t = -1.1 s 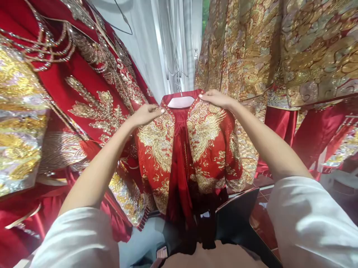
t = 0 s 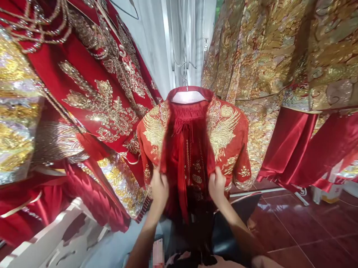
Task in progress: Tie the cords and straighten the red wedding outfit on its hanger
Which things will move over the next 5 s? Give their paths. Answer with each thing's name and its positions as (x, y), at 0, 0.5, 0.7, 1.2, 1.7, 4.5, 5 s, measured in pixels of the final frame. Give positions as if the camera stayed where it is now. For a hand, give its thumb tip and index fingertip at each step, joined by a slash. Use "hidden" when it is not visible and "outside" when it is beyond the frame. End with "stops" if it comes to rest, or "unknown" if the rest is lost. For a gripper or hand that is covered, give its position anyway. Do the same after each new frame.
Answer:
red jacket with gold phoenix embroidery: (191, 149) (189, 142) (188, 136) (191, 136) (191, 140) (185, 146) (188, 143)
left hand: (162, 177)/(166, 173) (187, 177)/(185, 170) (169, 198)/(169, 200) (179, 205)/(178, 202) (194, 202)/(192, 200) (192, 189)/(191, 191) (169, 192)/(169, 185)
right hand: (215, 176)/(208, 175) (196, 174)/(192, 168) (209, 191)/(215, 186) (209, 199)/(211, 196) (200, 204)/(205, 201) (194, 125)/(193, 125) (235, 109)/(231, 116)

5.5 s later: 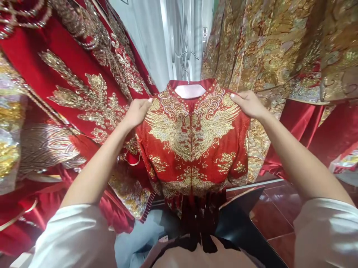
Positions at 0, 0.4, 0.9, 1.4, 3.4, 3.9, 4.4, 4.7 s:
red jacket with gold phoenix embroidery: (191, 141) (195, 142) (197, 148) (196, 150) (266, 224) (239, 204) stops
left hand: (151, 99)/(146, 112) (156, 115)/(153, 118) (154, 130)/(143, 113) (156, 144)/(140, 126) unknown
right hand: (229, 96)/(231, 106) (223, 98)/(229, 106) (196, 121)/(203, 120) (211, 200)/(214, 203) (291, 235)/(295, 241) (259, 160)/(258, 154) (200, 116)/(196, 117) (203, 115)/(199, 118)

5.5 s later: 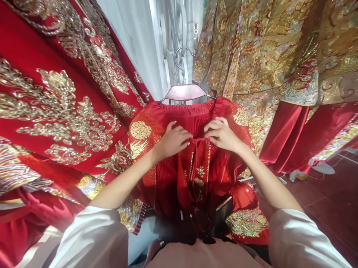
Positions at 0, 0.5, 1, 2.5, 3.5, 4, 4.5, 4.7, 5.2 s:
red pleated drawstring skirt: (190, 160) (193, 159) (193, 157) (189, 155) (191, 157) (186, 158) (191, 186) (190, 184) (193, 175)
left hand: (189, 142)/(191, 139) (196, 151)/(195, 150) (192, 148)/(195, 152) (192, 156)/(197, 157) (163, 126)/(160, 126) (127, 108)/(131, 114) (153, 147)/(149, 151) (155, 147)/(149, 151) (148, 138)/(142, 139)
right hand: (207, 136)/(205, 140) (229, 172)/(226, 172) (229, 182)/(228, 180) (198, 158)/(197, 158) (221, 127)/(222, 128) (237, 107)/(238, 107) (237, 134)/(237, 128) (247, 118)/(243, 121) (254, 98)/(256, 101)

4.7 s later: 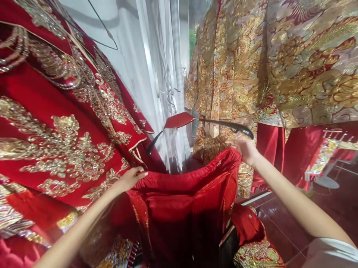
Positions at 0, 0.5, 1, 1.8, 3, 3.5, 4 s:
red pleated drawstring skirt: (186, 212) (188, 202) (179, 195) (188, 185) (178, 180) (179, 181) (178, 177)
pink hanger with metal hook: (180, 121) (181, 120) (178, 120) (171, 122) (176, 120) stops
left hand: (149, 172)/(143, 177) (143, 163)/(136, 164) (125, 110)/(115, 102) (202, 120)/(192, 124) (148, 136)/(145, 141) unknown
right hand: (233, 140)/(230, 142) (234, 124)/(238, 126) (225, 132)/(226, 136) (228, 138)/(228, 134) (207, 131)/(204, 131) (200, 130)/(201, 131) (202, 130)/(200, 123)

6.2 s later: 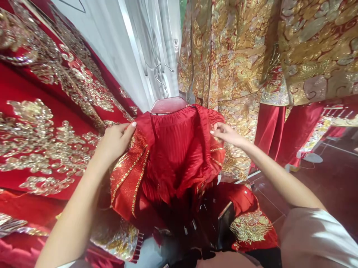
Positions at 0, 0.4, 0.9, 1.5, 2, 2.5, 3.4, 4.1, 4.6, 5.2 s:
red pleated drawstring skirt: (171, 164) (181, 165) (177, 161) (178, 166) (179, 163) (180, 162) (178, 157) (180, 161) (180, 161) (180, 159)
left hand: (136, 126)/(129, 138) (138, 125)/(132, 138) (137, 125)/(138, 121) (140, 127)/(139, 116) (137, 110)/(140, 118) (140, 145)/(133, 133) (192, 199)/(192, 196) (190, 197)/(193, 195) (187, 200)/(190, 197) (185, 199)/(186, 194)
right hand: (207, 133)/(212, 136) (216, 105)/(221, 107) (219, 122)/(224, 124) (217, 110)/(214, 109) (193, 101)/(200, 108) (190, 171)/(195, 178) (193, 198)/(191, 196) (192, 192)/(193, 196) (187, 195)/(188, 199) (179, 165)/(180, 173)

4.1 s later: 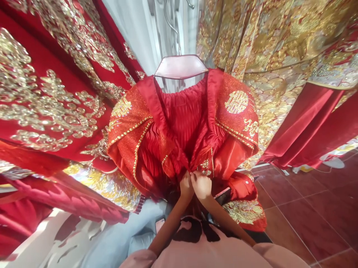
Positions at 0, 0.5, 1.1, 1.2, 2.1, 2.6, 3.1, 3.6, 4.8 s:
red pleated drawstring skirt: (185, 141) (184, 141) (185, 139) (186, 138) (181, 140) (181, 140) (181, 139) (179, 147) (179, 147)
left hand: (189, 176)/(192, 175) (186, 178)/(189, 176) (185, 176)/(185, 172) (184, 178)/(185, 174) (191, 157)/(191, 151) (186, 157)/(188, 166) (183, 162)/(186, 171) (160, 131)/(146, 128) (179, 100)/(169, 118)
right hand: (192, 173)/(192, 176) (186, 174)/(187, 178) (183, 145)/(182, 153) (180, 147)/(181, 153) (191, 179)/(195, 189) (193, 169)/(191, 175) (183, 161)/(181, 152) (240, 115)/(228, 113) (189, 109)/(183, 111)

